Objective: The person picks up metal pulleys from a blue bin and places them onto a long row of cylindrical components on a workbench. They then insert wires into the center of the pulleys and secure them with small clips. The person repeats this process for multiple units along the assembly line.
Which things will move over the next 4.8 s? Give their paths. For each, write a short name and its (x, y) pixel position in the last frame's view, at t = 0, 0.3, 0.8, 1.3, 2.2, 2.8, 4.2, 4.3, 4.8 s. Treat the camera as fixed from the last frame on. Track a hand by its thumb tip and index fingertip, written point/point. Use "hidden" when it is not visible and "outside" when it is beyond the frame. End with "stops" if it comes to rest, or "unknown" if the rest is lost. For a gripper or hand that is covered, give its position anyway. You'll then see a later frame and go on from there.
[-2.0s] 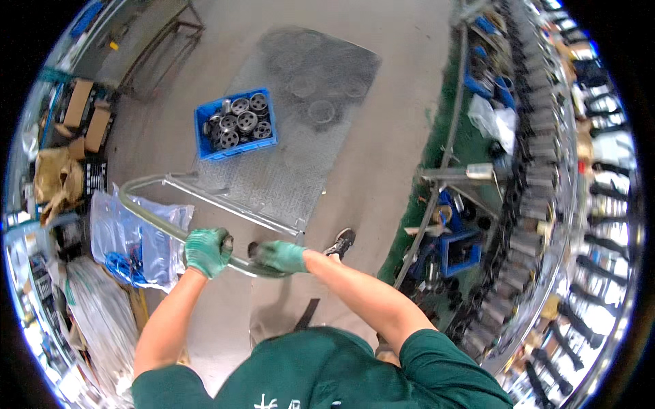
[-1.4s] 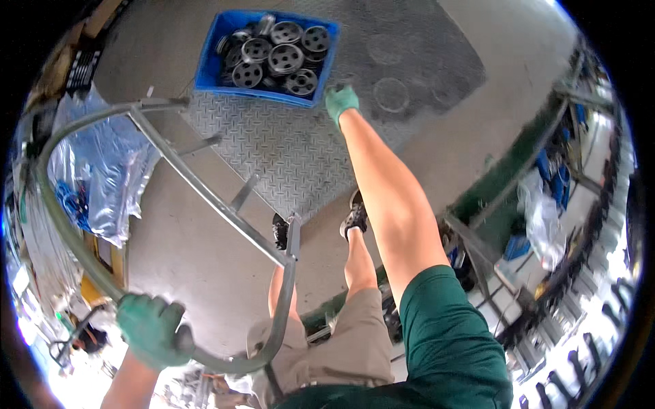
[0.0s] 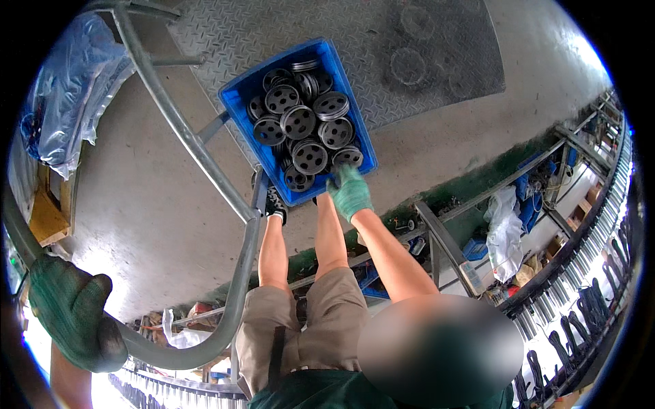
bunch of metal pulleys: (301, 128) (301, 128) (297, 129) (324, 163) (359, 237) (362, 236) (552, 315) (556, 322) (576, 299)
bunch of metal pulleys: hidden hidden hidden hidden (308, 137) (323, 143) (624, 242) (624, 242) (616, 229)
left hand: (120, 330)/(99, 303) (108, 320)/(98, 296) (97, 321)/(94, 289) (99, 322)/(89, 291) (308, 143)/(320, 138) (316, 148)/(319, 150) (622, 250)/(623, 238) (622, 248)/(624, 238) (615, 228)/(613, 233)
right hand: (325, 181)/(327, 162) (308, 148)/(299, 131) (288, 143)/(291, 127) (326, 168)/(323, 150) (361, 230)/(354, 217) (369, 227)/(357, 215) (545, 316)/(550, 314) (553, 319)/(557, 317) (577, 293)/(576, 293)

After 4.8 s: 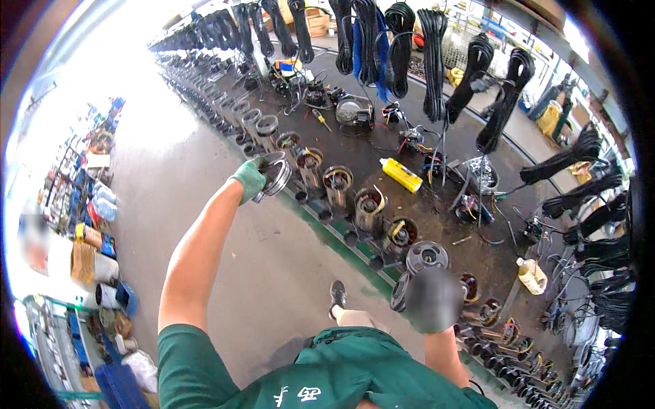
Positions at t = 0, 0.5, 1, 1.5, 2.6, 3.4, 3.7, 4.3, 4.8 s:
bunch of metal pulleys: (422, 276) (371, 234) (334, 224) (345, 224) (369, 256) (369, 243) (384, 241) (336, 213) (350, 235)
bunch of metal pulleys: (271, 176) (295, 150) (292, 155) (284, 149) (323, 172) (316, 159) (315, 157) stops
single metal pulley: hidden hidden hidden hidden (335, 208) (308, 252) stops
left hand: (271, 179)/(279, 165) (286, 153)/(301, 142) (287, 153)/(291, 156) (276, 155)/(292, 150) (323, 165)/(329, 162) (326, 164)/(327, 162) (323, 169)/(332, 160) (322, 217)/(367, 183) (342, 171)/(350, 151)
right hand: (413, 288)/(415, 273) (369, 229)/(370, 219) (335, 213)/(340, 212) (342, 224)/(348, 211) (359, 252)/(362, 243) (364, 239)/(370, 228) (388, 241)/(396, 230) (339, 217)/(343, 204) (358, 224)/(358, 215)

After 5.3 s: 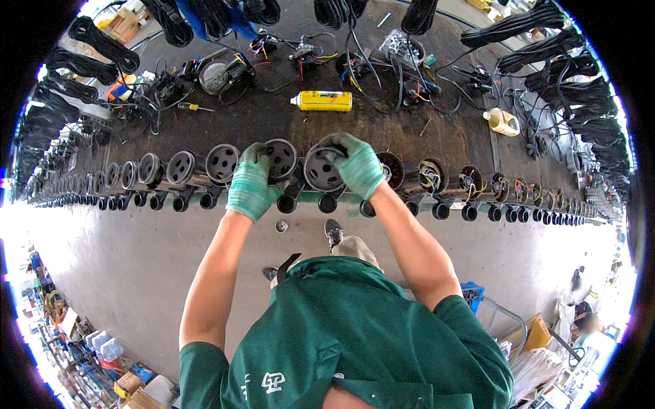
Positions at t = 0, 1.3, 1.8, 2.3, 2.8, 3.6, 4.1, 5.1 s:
single metal pulley: (281, 226) (281, 226) (280, 221) (281, 266) (365, 202) hidden hidden hidden
left hand: (284, 182)/(266, 155) (248, 319)/(242, 313) (316, 374)/(313, 372) (283, 356)/(282, 354) (230, 279)/(230, 275) (357, 247)/(364, 240) (426, 252)/(431, 249) (451, 297)/(453, 297)
right hand: (329, 155)/(323, 143) (296, 256)/(295, 250) (292, 227)/(291, 220) (292, 272)/(293, 268) (360, 232)/(366, 217) (386, 301)/(391, 291) (386, 336)/(386, 337) (450, 309)/(453, 312)

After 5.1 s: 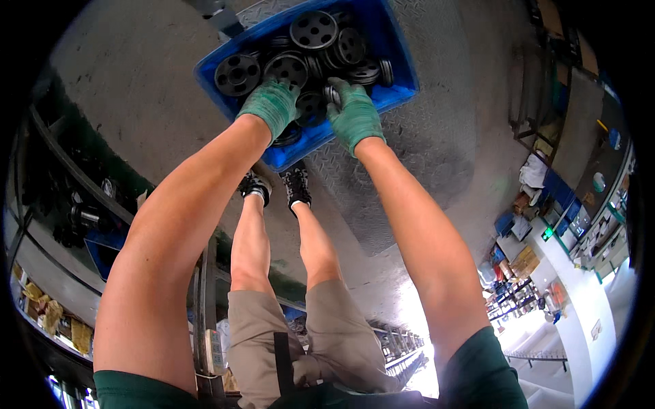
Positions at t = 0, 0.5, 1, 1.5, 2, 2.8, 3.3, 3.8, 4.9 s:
bunch of metal pulleys: (288, 87) (284, 105) (252, 194) (227, 209) (225, 209) outside outside outside outside
bunch of metal pulleys: (336, 94) (355, 53) (294, 76) (321, 67) (335, 61) (246, 369) outside outside outside
left hand: (295, 112)/(292, 91) (281, 119)/(295, 110) (237, 215)/(244, 190) (221, 234)/(216, 209) (220, 234)/(215, 209) outside outside outside outside
right hand: (331, 105)/(333, 80) (358, 62)/(357, 33) (289, 95)/(295, 62) (311, 83)/(313, 35) (341, 66)/(333, 37) (250, 379)/(230, 357) outside outside outside

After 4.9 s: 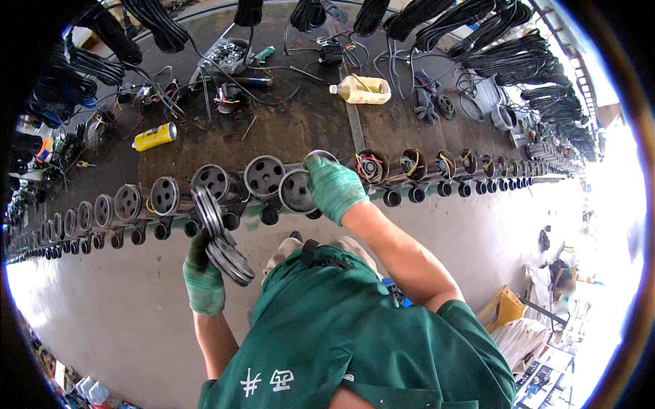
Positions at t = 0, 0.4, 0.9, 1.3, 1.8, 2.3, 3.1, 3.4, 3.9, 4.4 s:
bunch of metal pulleys: (219, 235) (232, 232) (383, 180) (442, 177) (427, 167) (428, 164) hidden hidden hidden hidden
bunch of metal pulleys: (306, 184) (367, 167) hidden hidden hidden hidden hidden hidden hidden hidden
left hand: (212, 242)/(214, 228) (229, 241)/(224, 222) (374, 192)/(379, 169) (427, 174)/(438, 159) (422, 159)/(427, 150) (417, 164)/(417, 153) (405, 177)/(422, 166) (438, 171)/(446, 161) (414, 255)/(418, 253) (403, 282)/(407, 284)
right hand: (315, 181)/(313, 165) (383, 159)/(386, 151) (405, 155)/(406, 142) (460, 187)/(456, 165) (461, 177)/(461, 161) (442, 191)/(439, 181) (413, 248)/(415, 239) (369, 313)/(368, 313) (385, 301)/(391, 310) (391, 310)/(394, 311)

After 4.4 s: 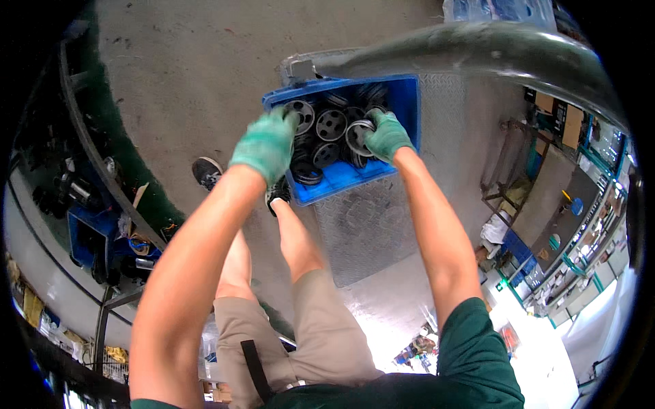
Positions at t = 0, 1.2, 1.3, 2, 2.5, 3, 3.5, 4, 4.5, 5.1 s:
bunch of metal pulleys: (366, 133) (359, 200) (366, 217) (348, 236) (357, 234) (343, 236) (354, 278) hidden hidden hidden
bunch of metal pulleys: (298, 117) (303, 115) (305, 119) (330, 156) (325, 124) (327, 118) (231, 235) hidden outside outside
left hand: (286, 136)/(292, 115) (311, 109)/(308, 100) (310, 118)/(309, 108) (329, 174)/(329, 171) (328, 147)/(327, 143) (331, 150)/(330, 145) (216, 260)/(228, 236) unknown
right hand: (366, 131)/(370, 112) (372, 204)/(359, 180) (376, 213)/(367, 196) (356, 243)/(355, 215) (367, 244)/(367, 220) (355, 247)/(353, 223) (364, 291)/(350, 254) unknown

